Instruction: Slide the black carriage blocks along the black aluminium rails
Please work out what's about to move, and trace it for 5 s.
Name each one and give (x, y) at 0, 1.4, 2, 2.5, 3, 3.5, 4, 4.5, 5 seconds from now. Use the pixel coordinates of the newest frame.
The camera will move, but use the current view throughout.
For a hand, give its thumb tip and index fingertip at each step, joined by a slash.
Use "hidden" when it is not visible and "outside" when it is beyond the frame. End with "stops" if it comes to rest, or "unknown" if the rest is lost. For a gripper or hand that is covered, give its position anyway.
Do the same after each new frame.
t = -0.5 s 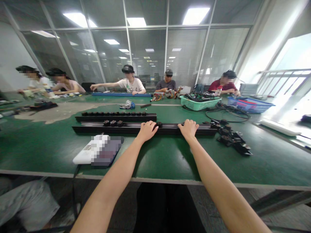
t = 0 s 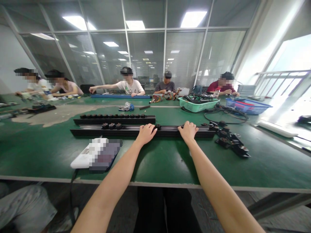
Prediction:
black carriage block: (183, 127) (186, 127) (187, 126) (188, 127) (189, 126) (190, 126) stops
right hand: (181, 127)/(185, 125) (183, 126)/(185, 127) (183, 127)/(186, 128) (185, 127)/(187, 128) (185, 127)/(187, 129) (186, 127)/(189, 128) (186, 127)/(189, 128) (187, 127)/(190, 128) (189, 127)/(191, 128)

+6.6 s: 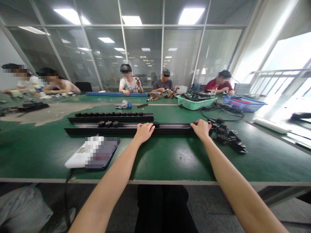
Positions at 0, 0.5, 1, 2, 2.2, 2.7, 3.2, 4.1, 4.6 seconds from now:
black carriage block: (196, 124) (196, 123) (197, 124) (198, 124) (198, 124) (199, 124) (200, 123) (203, 123) (204, 123)
right hand: (192, 123)/(194, 125) (192, 124)/(194, 125) (193, 124)/(196, 125) (193, 124)/(196, 124) (194, 124)/(197, 125) (195, 124)/(198, 124) (195, 124)/(200, 125) (199, 124)/(202, 126) (200, 124)/(204, 125)

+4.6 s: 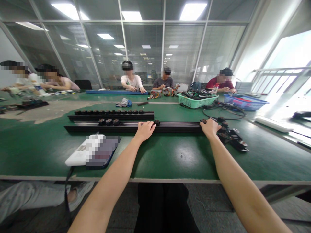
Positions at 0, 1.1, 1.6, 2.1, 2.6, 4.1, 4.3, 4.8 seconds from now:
black carriage block: (205, 122) (206, 122) (207, 122) (208, 121) (208, 121) (211, 122) stops
right hand: (201, 123)/(205, 124) (203, 123)/(206, 123) (204, 123)/(208, 123) (203, 124)/(207, 124) (204, 124)/(207, 125) (207, 124)/(210, 123) (207, 124)/(210, 123) (209, 124)/(215, 123)

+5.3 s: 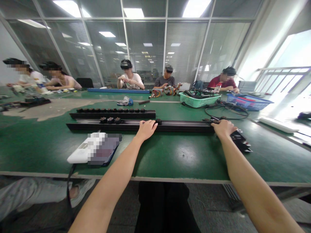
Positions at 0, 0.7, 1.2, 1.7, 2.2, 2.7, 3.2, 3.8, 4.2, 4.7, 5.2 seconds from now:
black carriage block: (159, 122) (159, 122) (159, 122) (159, 122) (159, 122) (159, 122) (159, 122) (169, 122) (170, 122) (171, 122) (173, 122)
black carriage block: (118, 120) (118, 120) (118, 120) (118, 120) (118, 121) (117, 122) (146, 121) (163, 122) stops
black carriage block: (111, 120) (111, 120) (111, 120) (111, 120) (111, 120) (111, 120) (139, 121) (157, 122) stops
left hand: (157, 124)/(157, 124) (157, 124)/(156, 124) (157, 124)/(157, 124) (156, 124)/(157, 125) (134, 119)/(129, 115) (124, 119)/(117, 118) (141, 116)/(138, 119) (155, 121)/(157, 121) stops
right hand: (212, 124)/(218, 125) (218, 124)/(224, 126) (228, 125)/(233, 126) (230, 124)/(239, 121) (221, 119)/(224, 117) (215, 119)/(216, 119) (199, 121)/(200, 119) (171, 126)/(169, 118) (174, 126)/(170, 120) (175, 125)/(171, 120) (178, 125)/(172, 120)

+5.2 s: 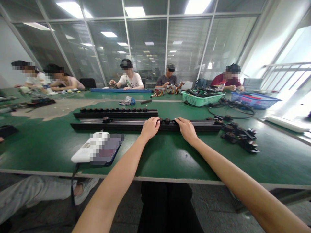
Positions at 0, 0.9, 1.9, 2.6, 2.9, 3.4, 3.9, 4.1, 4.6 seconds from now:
black carriage block: (175, 122) (179, 122) (183, 122) (186, 122) stops
right hand: (181, 124)/(175, 119) (184, 124)/(177, 119) (182, 121)/(180, 120) (183, 121)/(184, 120) stops

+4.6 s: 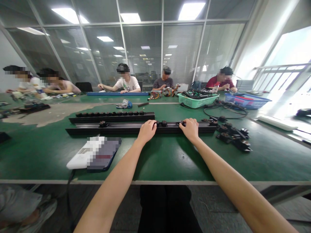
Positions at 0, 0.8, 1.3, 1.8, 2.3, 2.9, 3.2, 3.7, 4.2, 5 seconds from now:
black carriage block: (184, 124) (186, 123) (187, 123) (187, 123) (188, 123) (188, 123) (189, 123) (190, 122) (191, 123) (193, 123)
right hand: (182, 123)/(182, 123) (184, 124)/(186, 123) (184, 124)/(186, 123) (185, 123)/(186, 123) (185, 124)/(187, 123) (186, 124)/(188, 123) (186, 124)/(188, 123) (187, 124)/(190, 123) stops

